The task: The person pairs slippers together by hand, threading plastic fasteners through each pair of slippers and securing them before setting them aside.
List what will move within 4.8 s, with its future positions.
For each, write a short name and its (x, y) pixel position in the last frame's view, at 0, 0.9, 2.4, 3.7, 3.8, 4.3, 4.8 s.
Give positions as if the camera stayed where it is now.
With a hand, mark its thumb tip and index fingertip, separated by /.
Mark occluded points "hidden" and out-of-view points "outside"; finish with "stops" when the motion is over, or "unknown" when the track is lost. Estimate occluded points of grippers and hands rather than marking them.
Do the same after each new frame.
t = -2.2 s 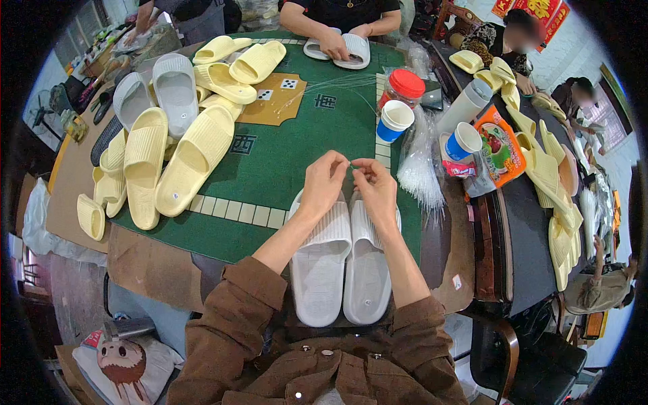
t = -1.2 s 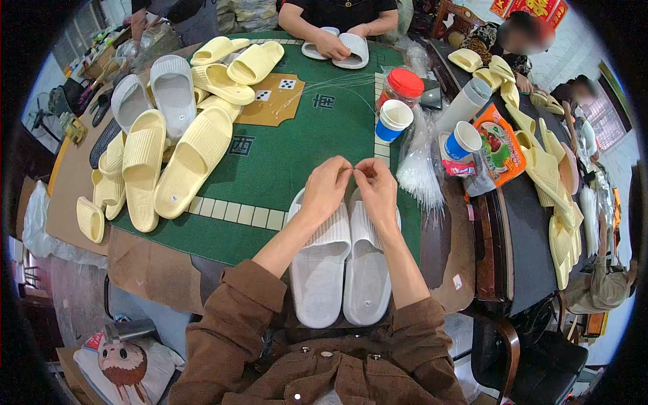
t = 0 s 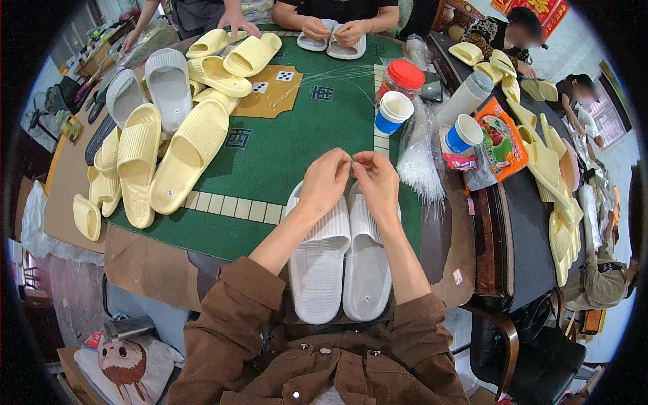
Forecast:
gray slipper: (318, 255) (318, 255) (318, 255) (318, 255) (318, 255) (313, 239) (226, 231)
gray slipper: (368, 256) (368, 256) (368, 256) (368, 256) (368, 256) (371, 251) (283, 236)
yellow slipper: hidden hidden hidden (578, 237) (555, 247) (433, 244) (365, 250)
yellow slipper: hidden hidden hidden (594, 235) (575, 250) (397, 219) (422, 233)
thin clear plastic fastener: (351, 160) (351, 161) (507, 215) hidden hidden hidden hidden
left hand: (346, 164)/(345, 161) (348, 163)/(345, 162) (339, 169)/(341, 158) (354, 179)/(358, 174) (360, 214)/(364, 206) (347, 279)/(354, 251) (271, 259)/(261, 231)
right hand: (355, 164)/(357, 161) (356, 165)/(357, 162) (547, 214)/(543, 213) (598, 267)/(594, 255) (579, 288)/(574, 269) (452, 271)/(446, 264) (387, 277)/(387, 270)

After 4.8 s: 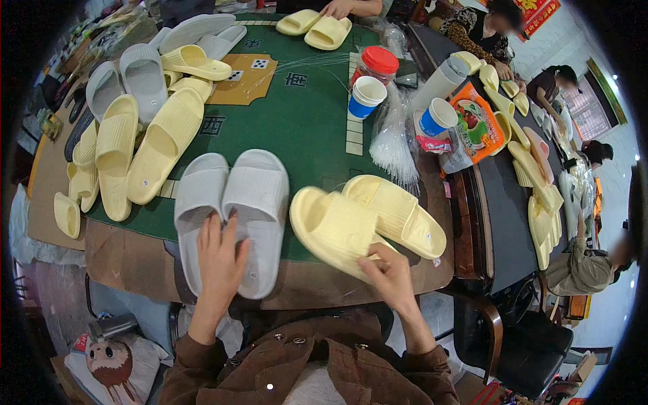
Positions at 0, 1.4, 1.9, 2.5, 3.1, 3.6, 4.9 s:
gray slipper: (199, 218) (144, 224) (73, 148) (69, 142) (68, 154) stops
gray slipper: (256, 221) (205, 217) (89, 149) (83, 153) (85, 164) stops
yellow slipper: (339, 233) (330, 251) (333, 250) (304, 231) (308, 240) (299, 234) (309, 248)
yellow slipper: (397, 215) (345, 198) (349, 200) (340, 191) (342, 195) (348, 208) (360, 228)
left hand: (246, 246)/(235, 217) (190, 248)/(179, 229) (69, 157)/(69, 148) (87, 181)/(73, 174) (341, 206)/(333, 167) (326, 202)/(339, 179) (344, 226)/(359, 202)
right hand: (363, 260)/(362, 253) (352, 228)/(345, 209) (355, 233)/(350, 217) (324, 211)/(328, 199) (393, 220)/(381, 208) unknown

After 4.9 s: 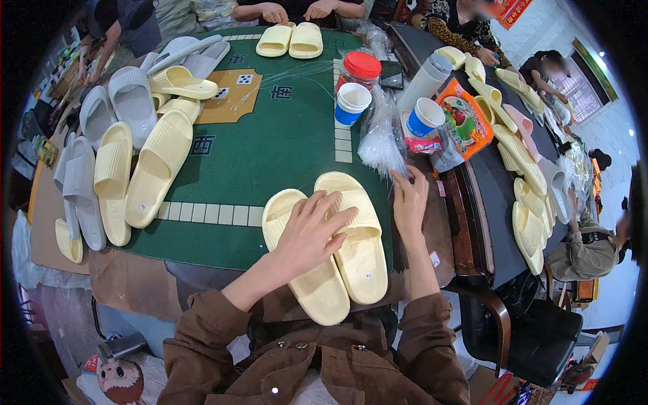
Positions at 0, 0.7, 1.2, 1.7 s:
yellow slipper: (306, 259) (299, 247) stops
thin clear plastic fastener: hidden (347, 282) (361, 317) (358, 334)
left hand: (339, 235)/(351, 210) (340, 288)/(356, 260) (283, 286)/(290, 276) (298, 308)/(308, 300)
right hand: (399, 185)/(397, 173) (367, 282)/(361, 269) (419, 347)/(415, 342) (428, 279)/(430, 276)

